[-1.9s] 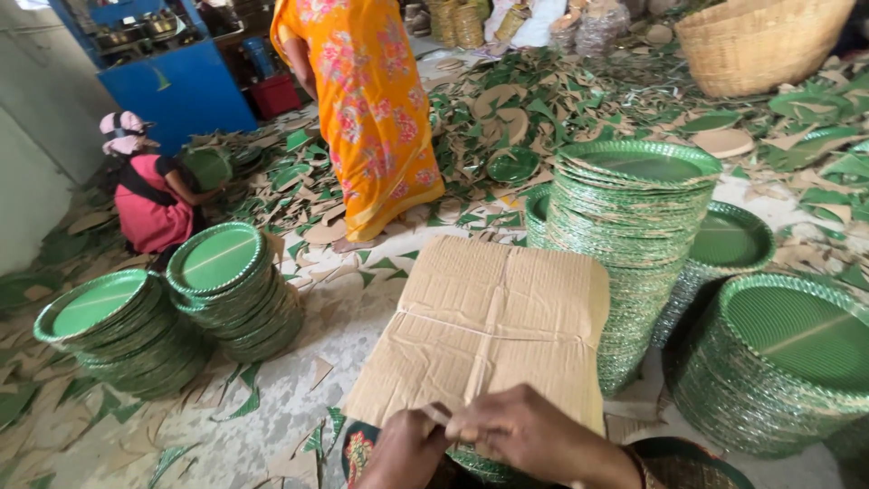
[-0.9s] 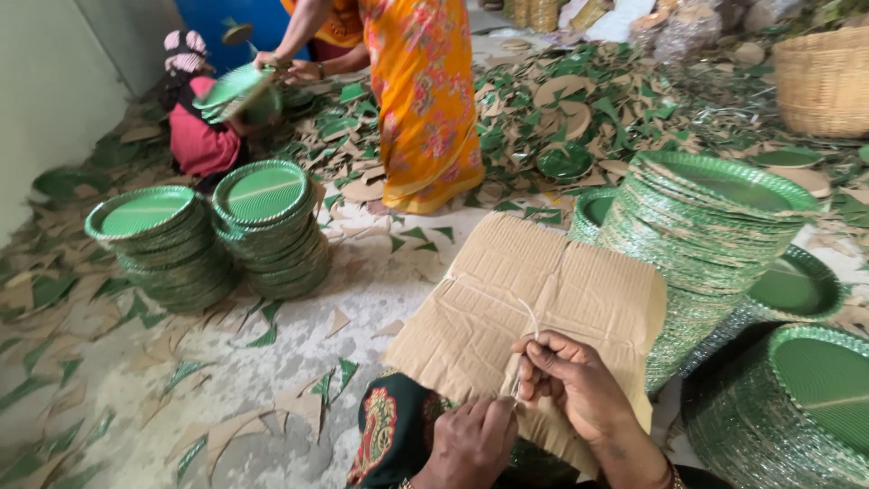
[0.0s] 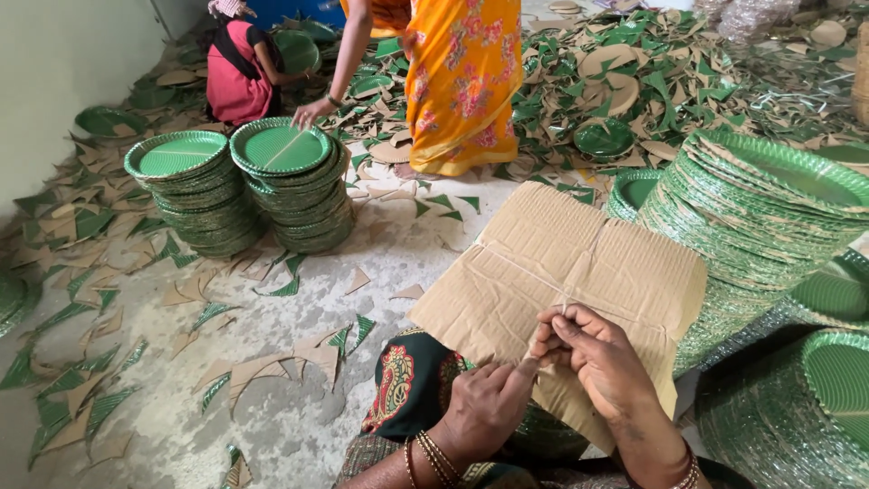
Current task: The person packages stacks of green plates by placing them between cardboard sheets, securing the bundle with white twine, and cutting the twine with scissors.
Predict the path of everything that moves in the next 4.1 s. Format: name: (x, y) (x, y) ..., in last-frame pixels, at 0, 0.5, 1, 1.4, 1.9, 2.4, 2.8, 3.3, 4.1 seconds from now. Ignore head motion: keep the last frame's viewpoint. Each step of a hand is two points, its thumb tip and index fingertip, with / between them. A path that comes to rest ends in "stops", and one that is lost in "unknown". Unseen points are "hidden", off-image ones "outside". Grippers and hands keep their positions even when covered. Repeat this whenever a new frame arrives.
white twine: (540, 346) (536, 360) (536, 374) (539, 366) (546, 373) (559, 377) (551, 385) (543, 363) (538, 376)
left hand: (529, 385)/(531, 366) (525, 374)/(523, 375) (523, 365)/(517, 374) (523, 384)/(525, 382) (502, 402)/(506, 387) (546, 381)/(543, 389) (540, 397)/(536, 402) (556, 433)/(570, 409) (516, 376)/(516, 376)
right hand: (561, 318)/(543, 320) (557, 354)/(563, 323) (552, 399)/(558, 399) (571, 355)/(566, 371) (601, 328)/(596, 349) (605, 329)/(609, 361) (612, 334)/(623, 369) (562, 361)/(556, 352) (550, 389)/(548, 386)

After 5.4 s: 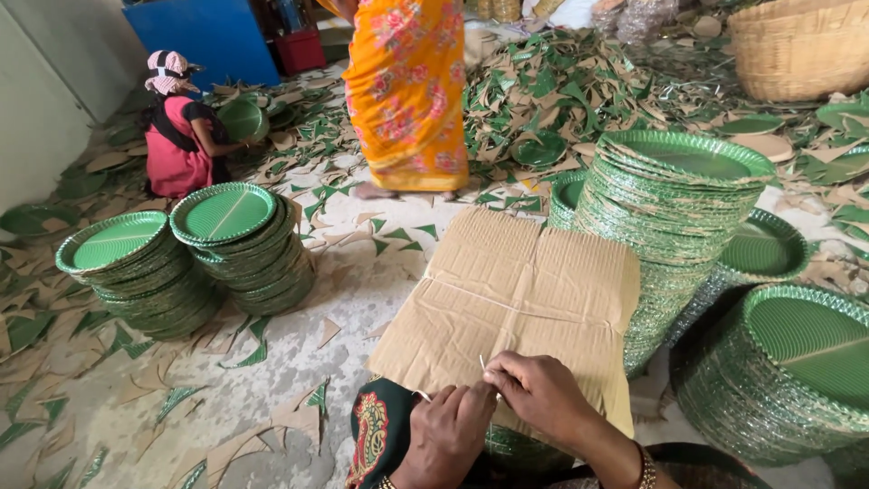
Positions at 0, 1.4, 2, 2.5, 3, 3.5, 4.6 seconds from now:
white twine: (482, 374) (496, 406) (503, 409) (500, 392) (483, 391) (493, 403) (490, 396)
left hand: (490, 397)/(482, 386) (475, 441)/(472, 437) (483, 417)/(482, 417) (488, 420)/(480, 405) (459, 395)/(460, 390) (466, 411)/(460, 406) (469, 429)/(473, 412)
right hand: (486, 377)/(492, 377) (530, 370)/(532, 376) (528, 376)/(534, 399) (527, 372)/(525, 381) (493, 414)/(487, 388) (511, 465)/(494, 448) (504, 394)/(500, 392)

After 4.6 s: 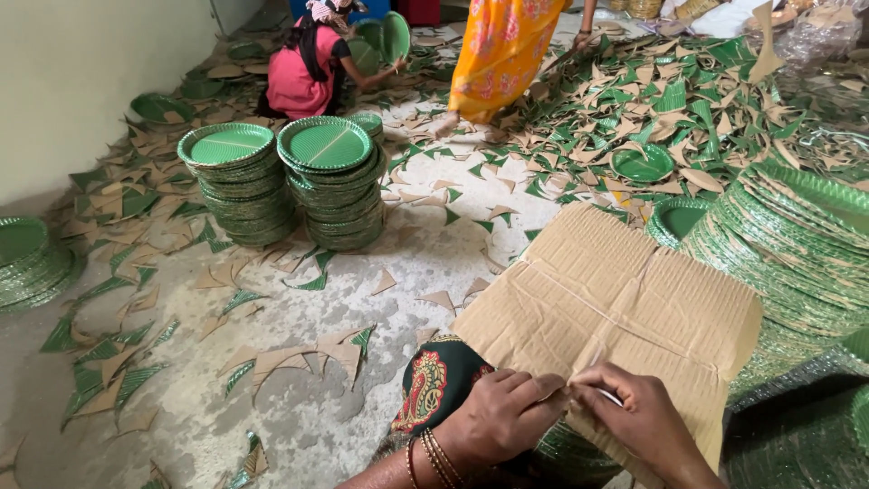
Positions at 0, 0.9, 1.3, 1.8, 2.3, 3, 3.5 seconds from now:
white twine: (573, 387) (573, 383) (569, 387) (564, 392) (567, 400) (560, 398) (562, 407)
left hand: (551, 411)/(563, 397) (561, 431)/(582, 427) (562, 453)/(580, 436) (560, 394)/(555, 390) (552, 381)/(544, 382) (540, 364)/(542, 347) (586, 362)/(583, 358)
right hand: (581, 390)/(575, 387) (577, 395)/(567, 386) (573, 387)/(566, 384) (572, 399)/(576, 392) (583, 425)/(582, 412) outside/(570, 488) outside

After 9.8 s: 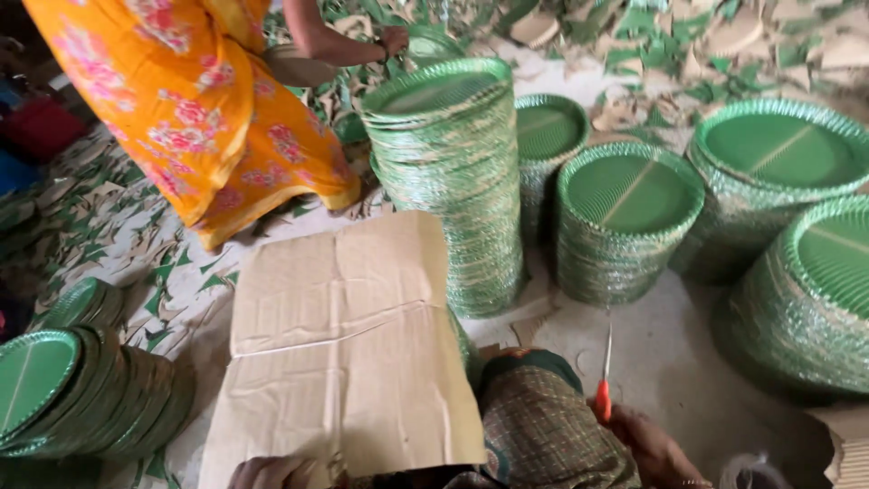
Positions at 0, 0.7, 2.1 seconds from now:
bundle of green plates with cardboard ends: hidden (385, 317) (406, 304)
white twine: hidden (373, 431) (342, 472)
orange-handled scissors: (604, 386) (532, 317) outside
right hand: (612, 402)/(591, 404) (538, 337)/(517, 353) outside

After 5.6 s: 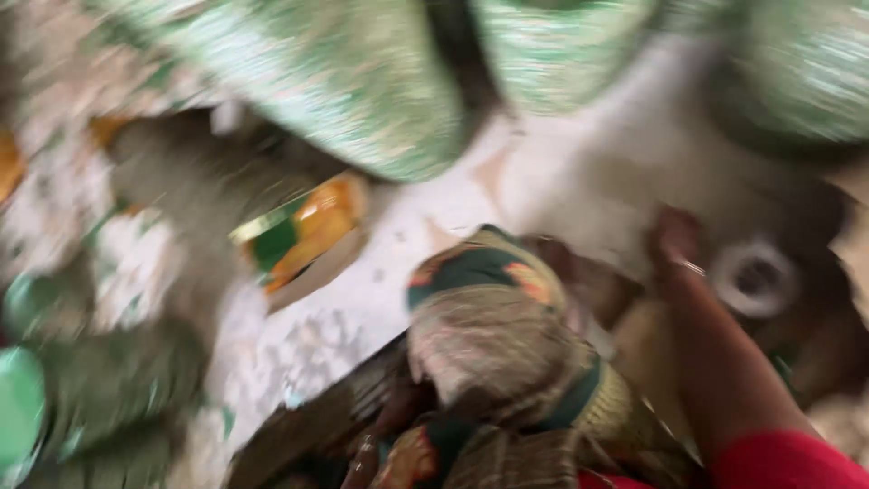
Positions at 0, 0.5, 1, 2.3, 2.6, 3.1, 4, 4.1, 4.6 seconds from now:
bundle of green plates with cardboard ends: (231, 197) (231, 197) (231, 197) (231, 197) (231, 197) (231, 197) (231, 197) (231, 197) (231, 272)
white twine: hidden hidden hidden hidden (204, 440) (259, 360) (324, 324) (321, 321) (295, 322)
orange-handled scissors: hidden (680, 228) (586, 251) hidden hidden hidden hidden hidden hidden
right hand: (645, 213)/(653, 208) (678, 231)/(694, 239) (594, 244)/(584, 247) (591, 246)/(583, 248) (483, 203)/(476, 196) (210, 345)/(218, 341) (343, 292)/(347, 289) (346, 290)/(347, 288) (276, 318)/(274, 314)

